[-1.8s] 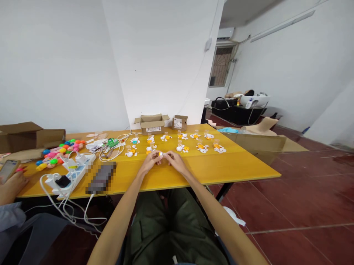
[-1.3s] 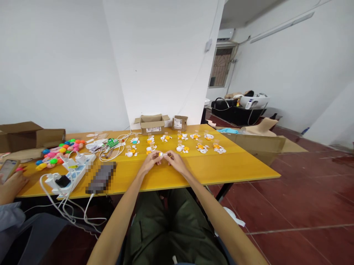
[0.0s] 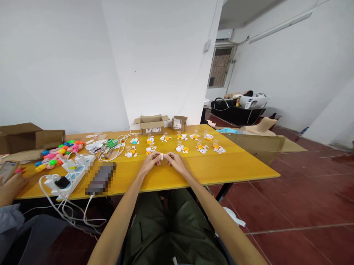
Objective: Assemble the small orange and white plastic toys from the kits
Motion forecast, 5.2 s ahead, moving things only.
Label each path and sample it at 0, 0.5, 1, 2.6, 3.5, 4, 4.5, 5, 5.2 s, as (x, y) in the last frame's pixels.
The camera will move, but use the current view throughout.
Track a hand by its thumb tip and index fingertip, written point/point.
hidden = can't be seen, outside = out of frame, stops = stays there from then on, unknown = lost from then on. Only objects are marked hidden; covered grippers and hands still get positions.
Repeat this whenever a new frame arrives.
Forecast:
small white and orange toy: (161, 156) (162, 156) (162, 156) hidden (167, 144) stops
left hand: (163, 156)/(163, 158) (164, 157)/(163, 155) (164, 158)/(164, 155) (159, 154)/(156, 155) (143, 149)/(142, 150) (142, 149)/(141, 149) (144, 150)/(144, 151) stops

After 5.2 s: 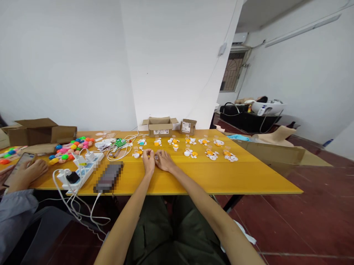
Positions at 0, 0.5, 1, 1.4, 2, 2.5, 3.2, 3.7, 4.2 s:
bunch of white toy parts: (156, 158) (157, 160) (159, 159) (164, 160) (162, 159) (162, 159) stops
left hand: (151, 151)/(151, 152) (154, 154)/(153, 154) (155, 152)/(155, 155) (157, 153)/(157, 154) (166, 161)/(166, 159) (163, 160)/(164, 157) (157, 160)/(162, 155) stops
right hand: (154, 160)/(153, 157) (156, 165)/(154, 157) (156, 164)/(152, 156) (164, 152)/(159, 150) (171, 160)/(168, 155) (173, 160)/(169, 156) (162, 167)/(159, 166) (171, 162)/(164, 160) (165, 160)/(159, 159)

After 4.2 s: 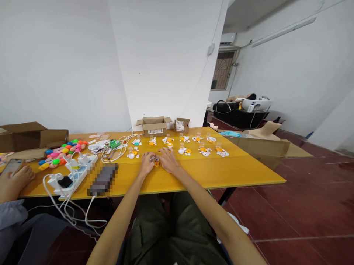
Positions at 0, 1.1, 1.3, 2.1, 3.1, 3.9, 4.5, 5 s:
round orange toy base: (157, 163) (156, 163) (156, 163) (161, 162) (164, 165) stops
left hand: (152, 161)/(156, 157) (156, 162)/(157, 162) (157, 165)/(157, 163) (164, 164)/(164, 163) (158, 158)/(160, 157) (159, 161)/(163, 162) stops
right hand: (161, 159)/(155, 159) (167, 162)/(163, 163) (169, 162)/(164, 162) (170, 160)/(165, 158) (167, 164)/(162, 163) (168, 159)/(164, 162) (168, 161)/(163, 164) (166, 163)/(163, 166)

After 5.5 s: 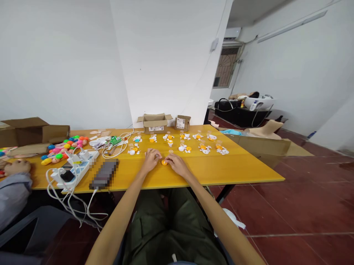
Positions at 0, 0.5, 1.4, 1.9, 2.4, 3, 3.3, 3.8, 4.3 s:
left hand: (160, 157)/(161, 159) (159, 158)/(162, 160) (164, 161)/(165, 165) stops

